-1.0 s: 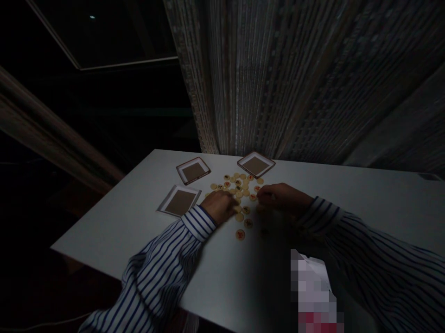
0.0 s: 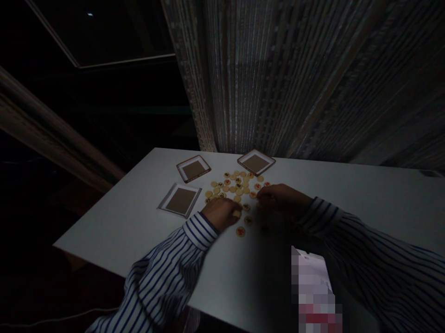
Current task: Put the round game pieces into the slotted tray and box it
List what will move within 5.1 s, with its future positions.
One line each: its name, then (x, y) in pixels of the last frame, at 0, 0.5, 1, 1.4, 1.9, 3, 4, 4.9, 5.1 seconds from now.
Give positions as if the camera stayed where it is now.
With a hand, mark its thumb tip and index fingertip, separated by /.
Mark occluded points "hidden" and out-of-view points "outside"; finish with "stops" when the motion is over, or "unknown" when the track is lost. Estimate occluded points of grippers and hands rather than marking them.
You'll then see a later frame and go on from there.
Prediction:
round wooden game piece with dark character: (237, 214) (228, 195) (229, 195) (232, 198) (221, 198) hidden hidden hidden (220, 195)
left hand: (237, 218)/(243, 211) (230, 202)/(229, 194) (228, 198)/(229, 193) (231, 201)/(232, 197) (222, 200)/(222, 197) (214, 192)/(214, 188) (228, 202)/(227, 192) (228, 199)/(225, 191) (224, 196)/(220, 189)
right hand: (262, 201)/(256, 201) (258, 197)/(253, 198) (246, 200)/(240, 192) (234, 207)/(229, 197) (235, 215)/(234, 208) (237, 206)/(241, 204) (233, 193)/(237, 195) (235, 189)/(239, 190) (247, 185)/(249, 185)

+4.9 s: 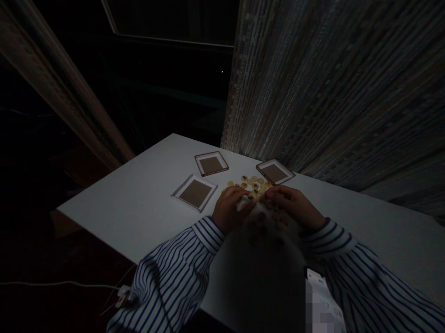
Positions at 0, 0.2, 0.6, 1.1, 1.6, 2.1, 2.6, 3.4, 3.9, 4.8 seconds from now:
round wooden game piece with dark character: hidden (246, 197) (262, 199) (311, 208) (372, 220) (371, 227) (374, 225) (382, 219) (385, 223) (365, 225)
left hand: (253, 203)/(251, 195) (251, 200)/(248, 192) (264, 204)/(261, 195) (313, 215)/(310, 203) (374, 229)/(371, 216) (375, 234)/(365, 222) (376, 232)/(362, 224) (377, 227)/(376, 218) (379, 223)/(377, 218) (361, 228)/(361, 217)
right hand: (266, 195)/(266, 197) (284, 194)/(280, 195) (349, 202)/(335, 201) (411, 223)/(387, 214) (432, 225)/(407, 216) (398, 225)/(381, 219) (390, 231)/(377, 229) (396, 225)/(380, 219) (398, 234)/(383, 221) (371, 237)/(362, 226)

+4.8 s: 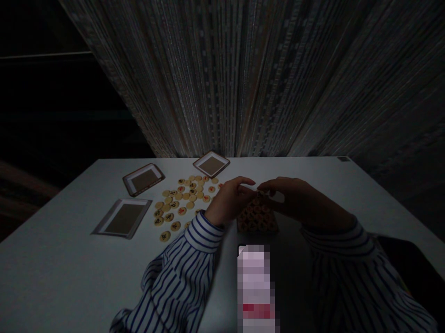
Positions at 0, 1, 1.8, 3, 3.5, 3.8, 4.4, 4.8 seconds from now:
left hand: (256, 195)/(256, 186) (244, 205)/(243, 209) (245, 207)/(243, 210) (248, 208)/(245, 209) (248, 208)/(245, 209) (249, 208)/(245, 209) (246, 204)/(246, 206) (246, 191)/(249, 189)
right hand: (263, 200)/(258, 193) (266, 213)/(262, 210) (261, 213)/(261, 212) unknown

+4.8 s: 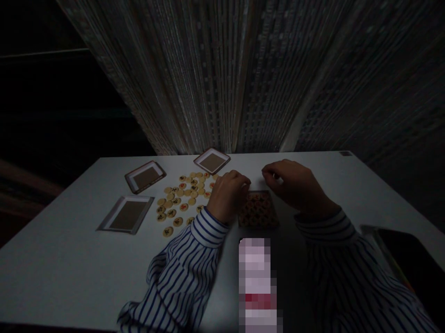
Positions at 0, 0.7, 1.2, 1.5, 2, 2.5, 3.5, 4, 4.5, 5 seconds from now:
round wooden game piece with dark character: hidden hidden (197, 225) (197, 225) (197, 225) (197, 225) (200, 222) (204, 215) (221, 203) (243, 190)
left hand: (247, 186)/(250, 185) (228, 182)/(229, 175) (182, 206)/(183, 199) (151, 227)/(154, 222) (142, 243)/(146, 237) (164, 227)/(167, 219) (201, 224)/(200, 217) (205, 218)/(203, 208) (225, 208)/(220, 199) (246, 196)/(240, 187)
right hand: (266, 175)/(263, 176) (260, 183)/(254, 168) (250, 191)/(241, 183) (243, 197)/(235, 192) (228, 201)/(223, 197) (222, 202)/(220, 198) (219, 217)/(216, 213) (229, 206)/(225, 200) (251, 191)/(244, 184) (269, 184)/(263, 184)

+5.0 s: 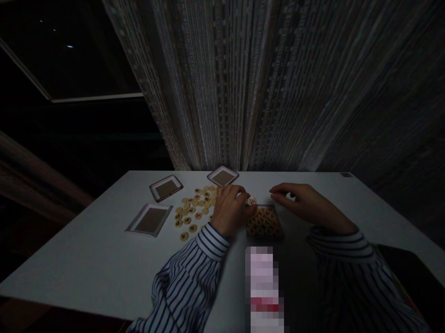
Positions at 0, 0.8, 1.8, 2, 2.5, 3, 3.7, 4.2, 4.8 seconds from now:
round wooden game piece with dark character: (252, 201) (268, 194) (269, 197) (268, 197) (268, 198) (268, 195) (269, 196) (268, 200) hidden
left hand: (254, 205)/(249, 198) (270, 199)/(265, 191) (271, 198)/(271, 198) (270, 199)/(270, 199) (269, 199)/(268, 198) (265, 194)/(262, 194) (268, 196)/(265, 195) (267, 199)/(265, 201) (260, 203)/(262, 205)
right hand: (272, 196)/(268, 196) (272, 194)/(272, 196) (274, 198)/(267, 199) (273, 199)/(266, 200) (274, 200)/(268, 200) (273, 202)/(265, 194) (271, 203)/(267, 197) (273, 208)/(268, 203) (275, 215)/(273, 214)

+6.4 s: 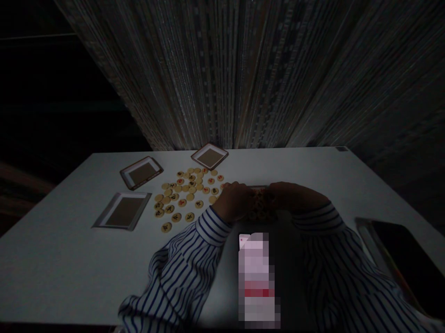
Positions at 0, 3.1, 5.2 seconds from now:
left hand: (253, 199)/(254, 198) (254, 204)/(253, 203) (178, 245)/(178, 237)
right hand: (267, 201)/(264, 200) (268, 197)/(267, 199) (236, 217)/(230, 209)

